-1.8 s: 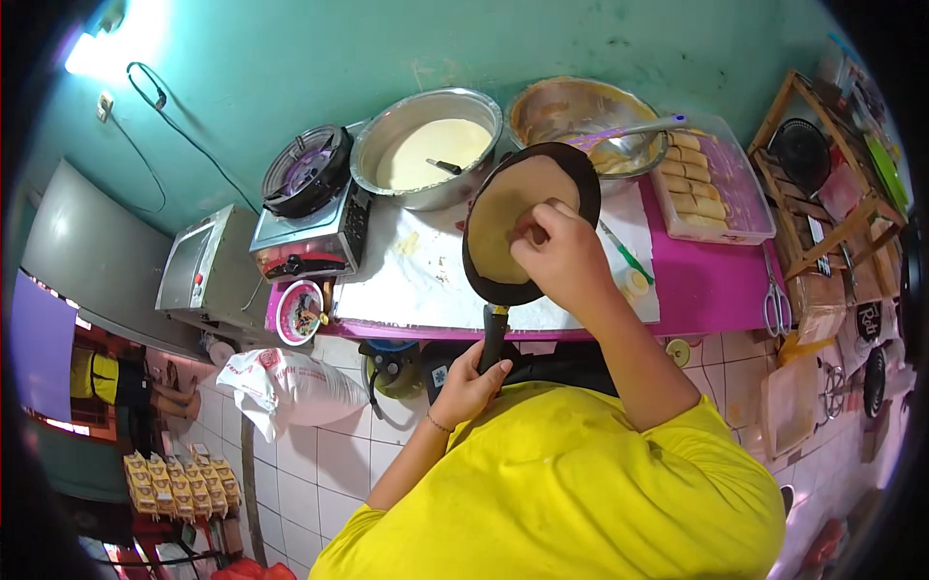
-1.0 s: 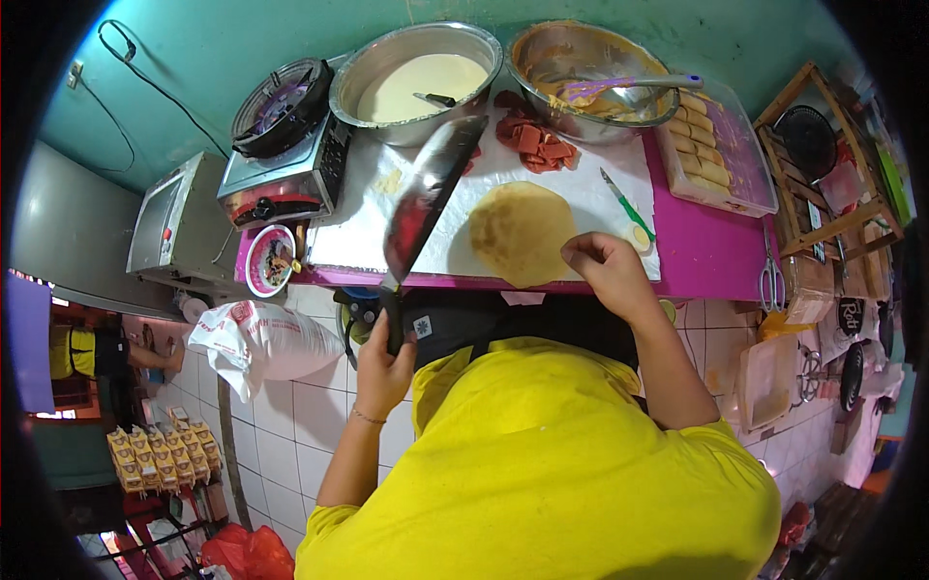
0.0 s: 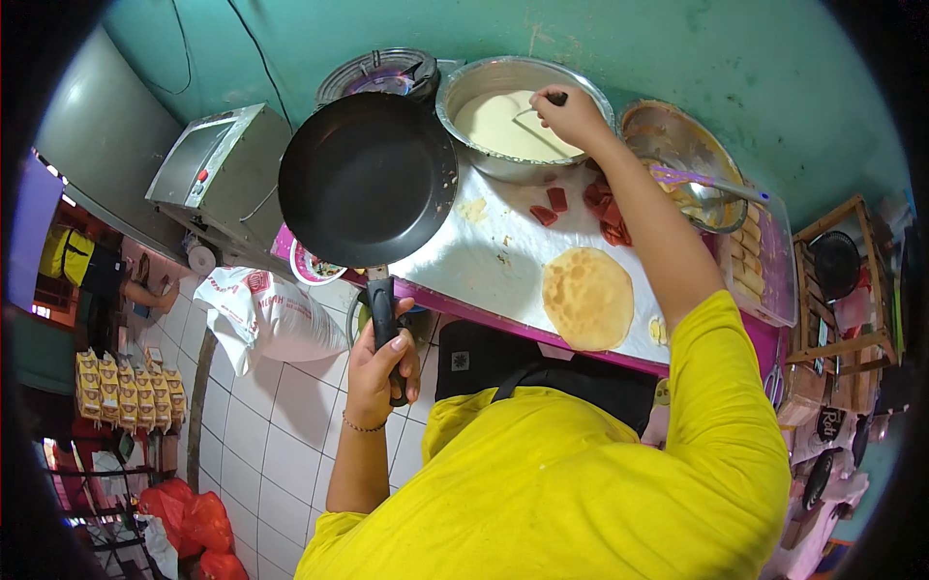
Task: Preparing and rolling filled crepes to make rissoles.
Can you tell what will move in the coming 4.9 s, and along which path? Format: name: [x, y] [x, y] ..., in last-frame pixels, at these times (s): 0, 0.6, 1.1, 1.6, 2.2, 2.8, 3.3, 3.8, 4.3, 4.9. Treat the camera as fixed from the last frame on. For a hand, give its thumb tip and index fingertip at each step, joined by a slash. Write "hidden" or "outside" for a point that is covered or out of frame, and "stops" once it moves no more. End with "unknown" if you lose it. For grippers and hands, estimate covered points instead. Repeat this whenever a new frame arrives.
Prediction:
black frying pan: [369, 181] [368, 188] [365, 194] [390, 198] [426, 221] [425, 212] [452, 251] [433, 196] [394, 174] [423, 180]
pale crepe: hidden hidden hidden hidden hidden hidden hidden hidden [392, 175] [427, 191]
metal ladle with black handle: [531, 116] [555, 128] [544, 122] [576, 124] [568, 123] [524, 121] [567, 156] [584, 132] [556, 149] [522, 208]
left hand: [401, 337]/[406, 303] [403, 340]/[407, 308] [400, 338]/[405, 309] [402, 345]/[410, 319] [423, 361]/[436, 339] [443, 328]/[477, 307] [463, 383]/[466, 368] [456, 385]/[457, 340] [486, 371]/[482, 317] [514, 372]/[518, 315]
right hand: [532, 99]/[536, 105] [570, 103]/[571, 111] [572, 137]/[569, 130] [607, 108]/[604, 112] [617, 113]/[609, 116] [650, 221]/[648, 191] [676, 248]/[672, 229] [706, 268]/[704, 246] [703, 307]/[702, 280] [658, 327]/[654, 299]

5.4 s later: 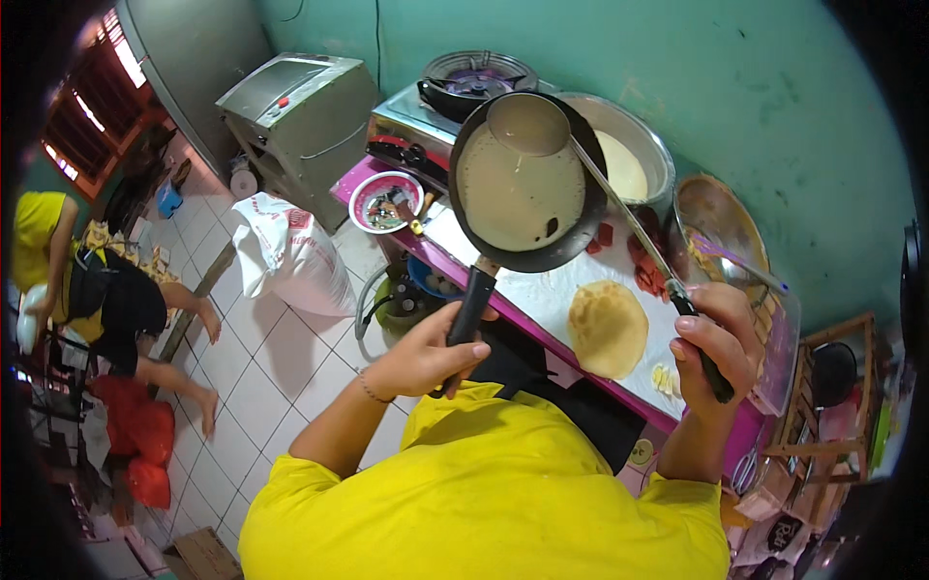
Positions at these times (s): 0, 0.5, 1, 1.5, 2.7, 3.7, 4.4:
black frying pan: [527, 183] [491, 188] [397, 168] [471, 72] [486, 73] stops
pale crepe: [520, 191] [486, 197] [399, 175] [471, 73] [491, 72] stops
left hand: [489, 350]/[495, 320] [449, 320]/[462, 306] [420, 268]/[436, 254] [493, 102]/[500, 109] [598, 283]/[609, 265] [577, 279]/[580, 272] [573, 240]/[579, 232]
right hand: [664, 345]/[682, 321] [672, 291]/[676, 272] [674, 224]/[669, 220] [647, 261]/[644, 246] [633, 331]/[635, 324] [647, 382]/[649, 372] [669, 403]/[672, 398]

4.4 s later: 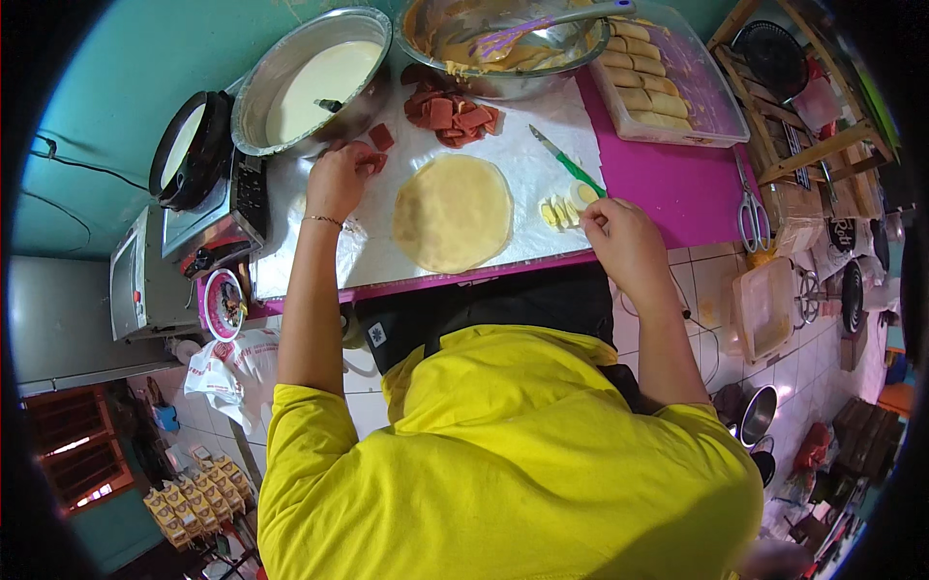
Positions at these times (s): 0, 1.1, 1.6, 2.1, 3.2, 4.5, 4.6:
boiled egg wedge: [576, 213] [470, 252] [450, 243] stops
red smoked meat slice: [374, 162] [359, 203] [401, 227] [410, 235] [413, 241] [445, 214] [444, 214]
metal sauce spoon: hidden hidden hidden [513, 64] [499, 45] [495, 199] [494, 199]
left hand: [367, 167]/[366, 154] [358, 209]/[353, 203] [399, 241]/[393, 232] [407, 248]/[400, 238] [410, 252]/[404, 240] [434, 229]/[437, 217] [435, 231]/[438, 218]
right hand: [590, 223]/[591, 214] [483, 252]/[486, 242] [520, 157]/[528, 142] [529, 57]/[534, 47] [513, 14]/[512, 26] [535, 164]/[527, 176] [533, 163]/[525, 174]

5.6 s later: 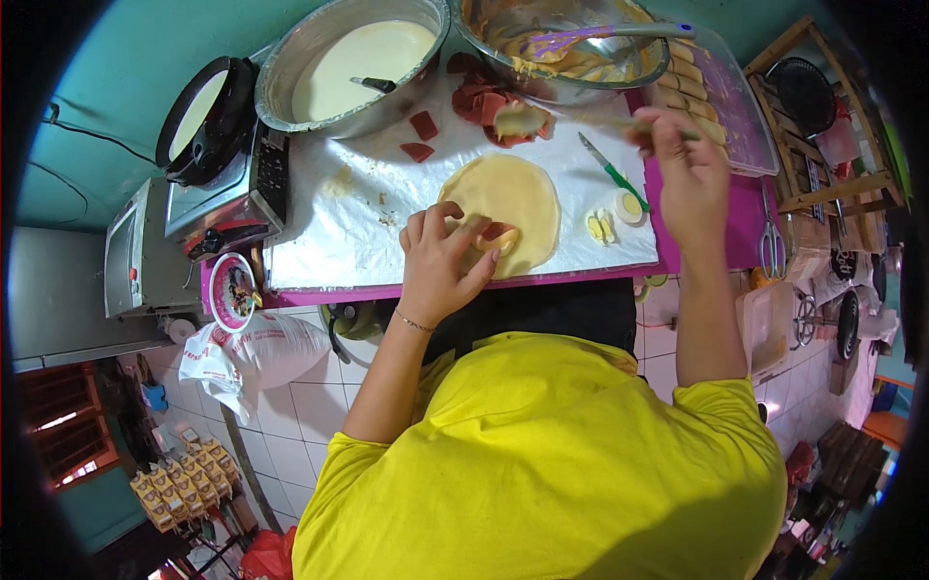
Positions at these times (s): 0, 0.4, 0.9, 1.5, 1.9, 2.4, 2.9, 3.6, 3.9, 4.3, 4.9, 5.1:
browned crepe: [502, 212] [502, 212] [497, 214] [496, 202] [497, 212] [497, 216] [495, 213] [494, 202] [493, 196] [492, 189] [493, 178] [492, 167]
metal sauce spoon: [569, 122] [566, 79] hidden hidden hidden hidden hidden hidden hidden hidden hidden hidden
left hand: [490, 255]/[490, 227] [467, 251]/[455, 228] [452, 248]/[447, 242] [490, 251]/[487, 217] [494, 250]/[487, 225] [483, 264]/[482, 240] [486, 284]/[488, 269] [488, 254]/[486, 228] [488, 248]/[484, 223] [484, 232]/[474, 188] [476, 206]/[476, 174] [475, 181]/[473, 159]
right hand: [653, 124]/[633, 117] [601, 94]/[603, 71] [549, 246]/[569, 235] [506, 233]/[513, 229] [517, 209]/[516, 205] [524, 189]/[517, 179] [529, 275]/[522, 262] [515, 225]/[520, 217] [505, 231]/[498, 206] [504, 223]/[494, 192] [511, 215]/[499, 175] [506, 180]/[500, 154]

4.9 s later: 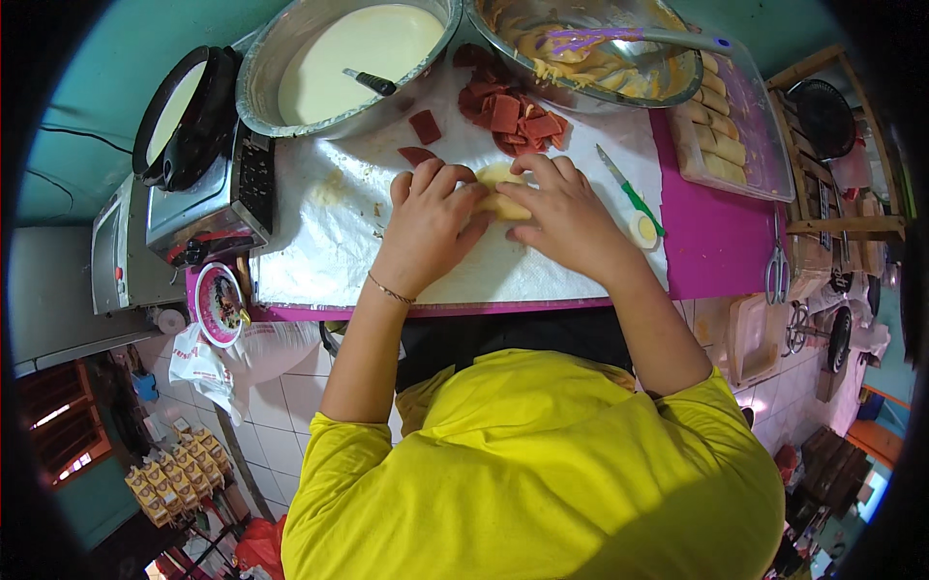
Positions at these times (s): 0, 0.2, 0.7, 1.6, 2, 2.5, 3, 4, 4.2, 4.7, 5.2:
black frying pan: [176, 110] [176, 110] [176, 110] [176, 110] [176, 110] [176, 110] [176, 110] [169, 110] [169, 102] [180, 71] [522, 146]
browned crepe: [501, 193] [501, 179] [500, 189] [727, 116] [695, 41] [676, 34] [698, 41] hidden hidden hidden hidden
pale crepe: [174, 110] [174, 110] [174, 110] [174, 110] [174, 110] [174, 110] [174, 110] [169, 110] [178, 95] [194, 70] [504, 137]
left hand: [481, 220]/[482, 185] [480, 192]/[479, 168] [476, 204]/[476, 175] [505, 291]/[504, 255] [502, 297]/[498, 264] [501, 301]/[497, 268] [496, 292]/[494, 262] [147, 159]/[173, 125] [150, 117]/[164, 109] [243, 247]/[254, 205] [472, 371]/[469, 319]
right hand: [517, 231]/[506, 187] [514, 193]/[509, 163] [516, 197]/[513, 165] [724, 124]/[728, 102] [697, 48]/[693, 35] [683, 49]/[677, 27] [709, 54]/[704, 35] [757, 266]/[765, 244] [754, 282]/[767, 258] [703, 268]/[700, 255] [667, 269]/[666, 250]

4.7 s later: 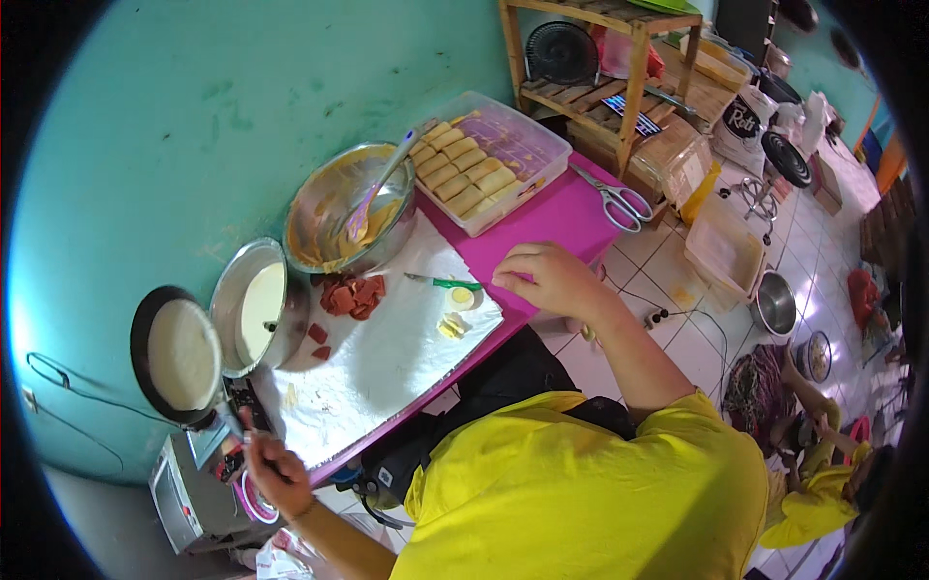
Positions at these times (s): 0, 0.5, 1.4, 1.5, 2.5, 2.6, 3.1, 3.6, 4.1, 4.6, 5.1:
black frying pan: [177, 355] [327, 320] [370, 339] [361, 349] [165, 461] [166, 466] [158, 470] [156, 462] [186, 480] [198, 474] [230, 448]
pale crepe: [183, 354] [328, 319] [362, 325] [362, 349] [391, 368] stops
metal ladle with black handle: [270, 325] [270, 325] [270, 325] [270, 325] [270, 325] [270, 325] [270, 325] [270, 325] [270, 325] [250, 308] [265, 292]
left hand: [246, 437]/[244, 415] [398, 456]/[386, 428] [422, 465]/[402, 440] [417, 475]/[395, 451] [237, 502]/[241, 493] [239, 499]/[235, 481] [239, 512]/[224, 488] [248, 513]/[255, 504] [274, 535]/[263, 509] [288, 537]/[281, 512] [311, 521]/[310, 498]
right hand: [502, 282]/[501, 275] [422, 317]/[416, 308] [350, 368]/[352, 357] [381, 373]/[382, 368] [659, 157]/[670, 153] [662, 151]/[675, 148] [634, 134]/[643, 127] [628, 159]/[632, 155] [331, 341]/[317, 317] [240, 302]/[244, 290] [264, 263]/[271, 262]

